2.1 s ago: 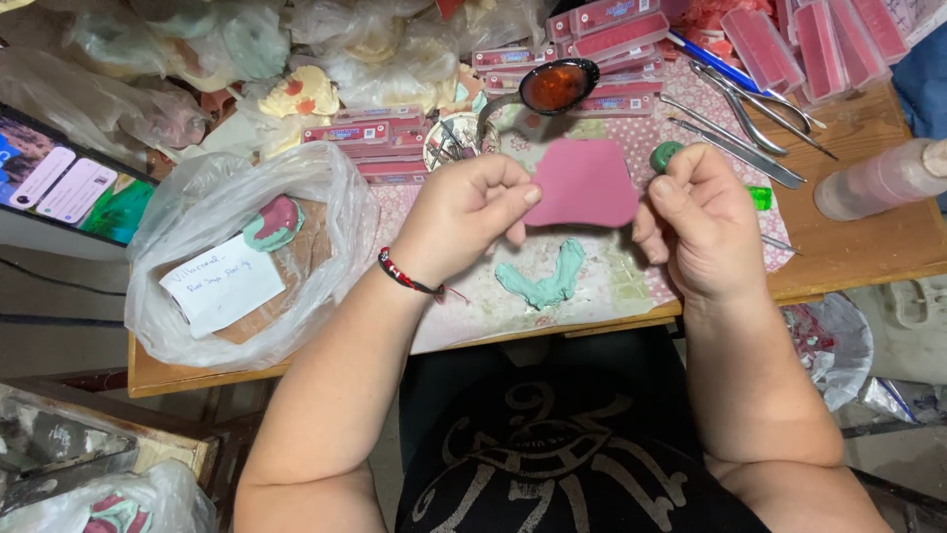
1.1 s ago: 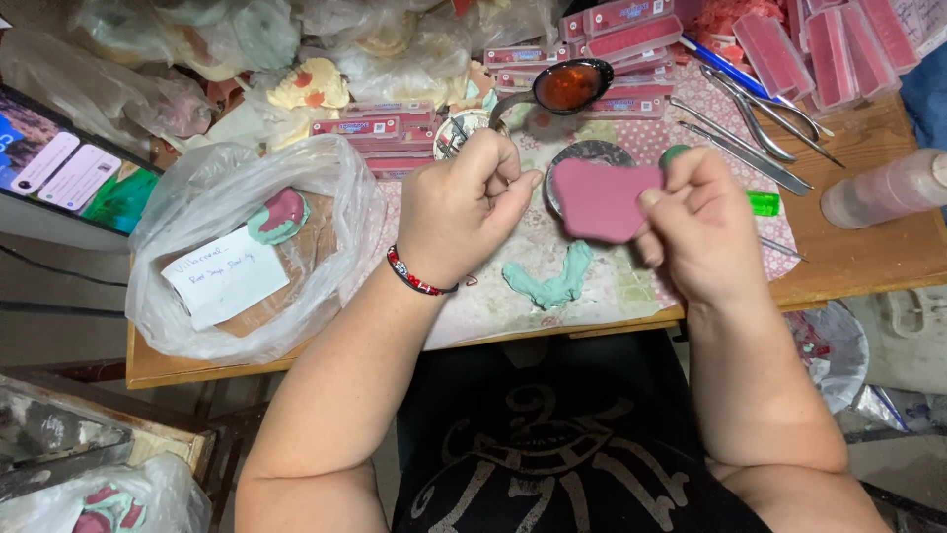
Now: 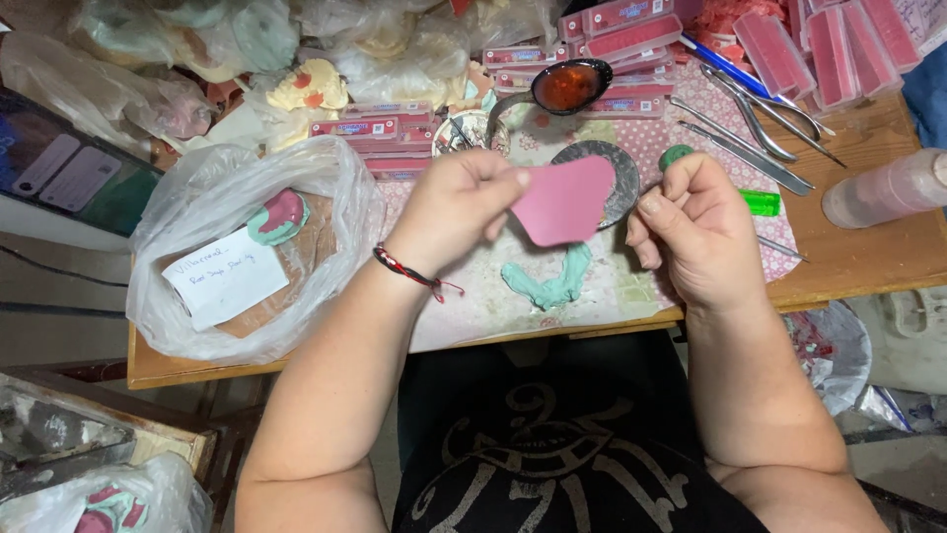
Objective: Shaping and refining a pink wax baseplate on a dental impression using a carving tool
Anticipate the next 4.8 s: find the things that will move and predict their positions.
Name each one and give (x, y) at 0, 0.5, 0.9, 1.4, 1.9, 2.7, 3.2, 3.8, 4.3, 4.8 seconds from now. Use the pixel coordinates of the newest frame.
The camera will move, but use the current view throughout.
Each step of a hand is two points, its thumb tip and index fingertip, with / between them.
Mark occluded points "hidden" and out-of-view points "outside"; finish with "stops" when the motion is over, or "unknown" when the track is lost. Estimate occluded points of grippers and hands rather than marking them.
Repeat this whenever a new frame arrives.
pink wax baseplate sheet: (562, 201) (603, 202) (601, 189) (606, 180) (576, 190) (596, 225) (630, 177) (594, 224) (564, 208) (571, 216)
left hand: (521, 174)/(528, 198) (561, 224)/(558, 207) (534, 184)/(498, 188) (551, 188)/(530, 209) (534, 185)/(536, 208) (549, 203)/(563, 188) (526, 173)/(504, 175) (549, 190)/(539, 207) (526, 177)/(517, 206) (535, 182)/(519, 218)
right hand: (644, 198)/(670, 194) (645, 209)/(670, 191) (643, 199)/(674, 189) (639, 199)/(669, 193) (654, 185)/(676, 187) (643, 209)/(656, 178) (672, 175)/(702, 174) (632, 213)/(662, 202) (646, 191)/(676, 186) (650, 192)/(676, 192)

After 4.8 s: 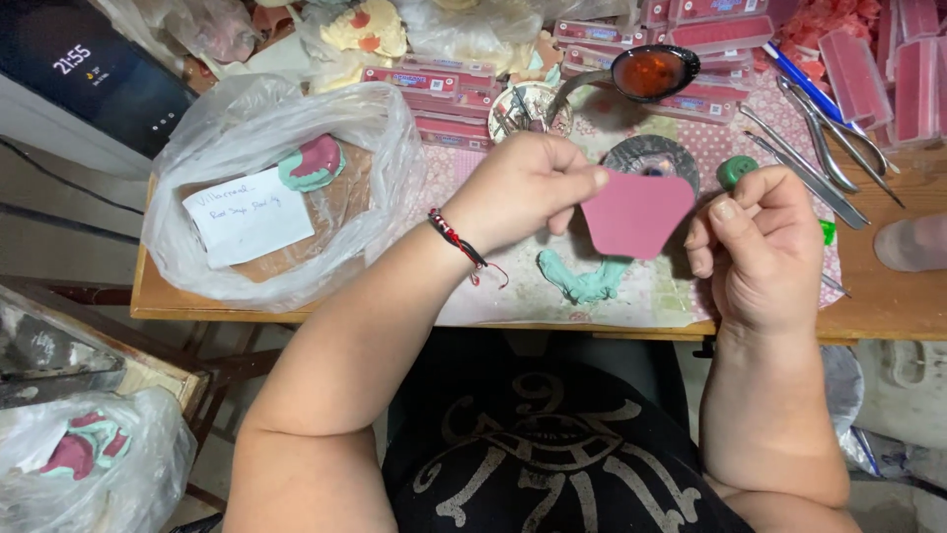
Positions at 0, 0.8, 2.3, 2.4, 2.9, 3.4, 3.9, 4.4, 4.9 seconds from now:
pink wax baseplate sheet: (635, 213) (692, 176) (638, 199) (629, 184) (666, 208) (663, 200) (666, 193) (632, 216) (609, 177)
left hand: (601, 172)/(579, 207) (618, 184)/(624, 146) (591, 181)/(589, 210) (582, 172)/(582, 201) (611, 187)/(610, 186) (602, 174)/(572, 170) (601, 175)/(570, 171) (601, 173)/(598, 202) (576, 148)/(577, 173)
right hand: (718, 201)/(745, 206) (725, 198)/(763, 202) (720, 194)/(742, 201) (724, 193)/(745, 201) (754, 207)/(721, 186) (717, 205)/(749, 203) (721, 199)/(756, 199) (701, 214)/(730, 208) (722, 200)/(750, 200)

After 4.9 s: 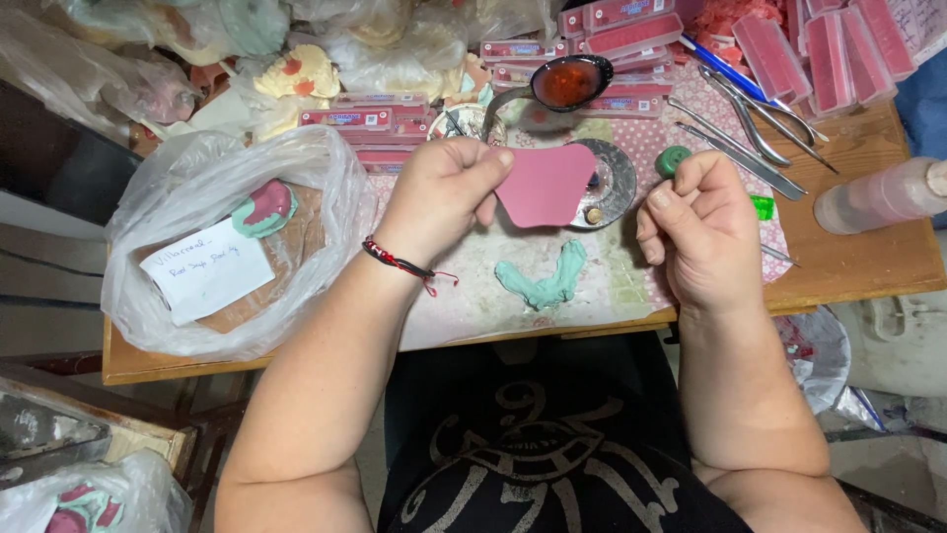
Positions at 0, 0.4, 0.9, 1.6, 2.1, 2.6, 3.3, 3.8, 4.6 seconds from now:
pink wax baseplate sheet: (545, 184) (592, 195) (594, 197) (594, 190) (580, 196) (593, 172) (609, 191) (636, 161) (549, 186)
left hand: (509, 160)/(515, 184) (544, 195)/(547, 193) (531, 181)/(512, 166) (547, 195)/(545, 220) (529, 192)/(536, 215) (547, 190)/(551, 188) (527, 174)/(515, 171) (530, 175)/(513, 177) (508, 166)/(518, 191)
right hand: (654, 190)/(681, 187) (670, 199)/(661, 189) (637, 215)/(668, 204) (633, 215)/(662, 205) (653, 191)/(676, 190) (678, 191)/(661, 181) (657, 192)/(689, 184) (668, 180)/(698, 175) (649, 195)/(677, 190)

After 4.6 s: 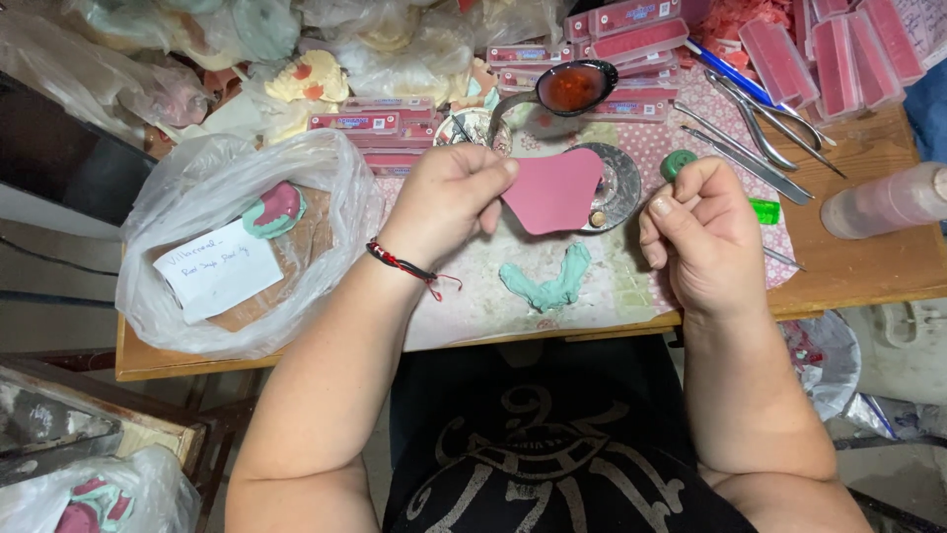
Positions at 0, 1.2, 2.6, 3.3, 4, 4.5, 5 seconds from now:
pink wax baseplate sheet: (553, 190) (651, 158) (597, 195) (621, 185) (582, 236) (564, 205) (600, 184)
left hand: (513, 170)/(523, 194) (529, 176)/(501, 185) (552, 196)/(531, 225) (538, 177)/(530, 165) (550, 196)/(552, 211) (526, 174)/(534, 190) (547, 197)/(551, 195)
right hand: (653, 199)/(682, 194) (679, 182)/(709, 178) (677, 186)/(689, 194) (666, 189)/(694, 182) (631, 227)/(657, 207) (660, 192)/(684, 187) (672, 211)/(660, 171)

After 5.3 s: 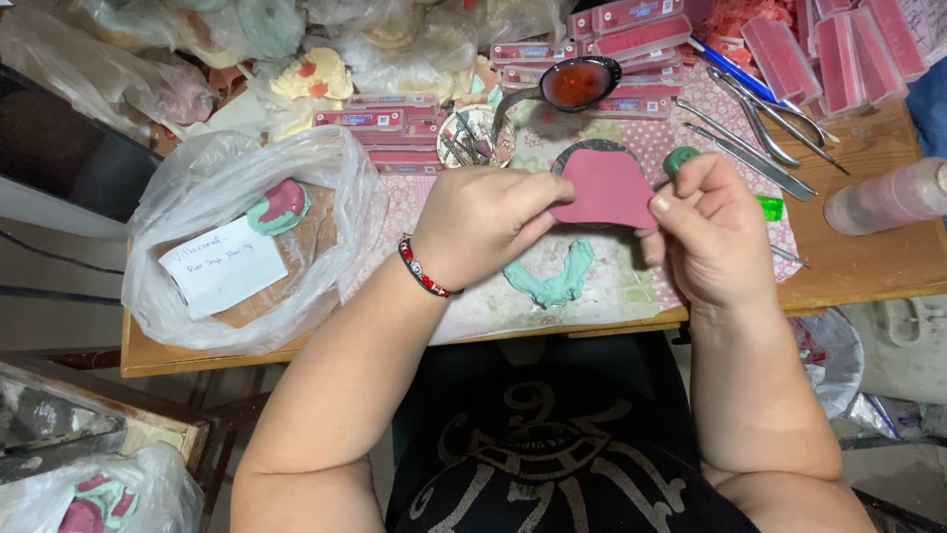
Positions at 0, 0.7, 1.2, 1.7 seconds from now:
pink wax baseplate sheet: (604, 190) (626, 168) (600, 204) (583, 238)
left hand: (562, 206)/(561, 196) (541, 176)/(514, 176) (550, 194)/(555, 186) (557, 233)/(567, 221)
right hand: (659, 200)/(682, 190) (671, 186)/(706, 187) (657, 206)/(653, 179) (622, 230)/(614, 215)

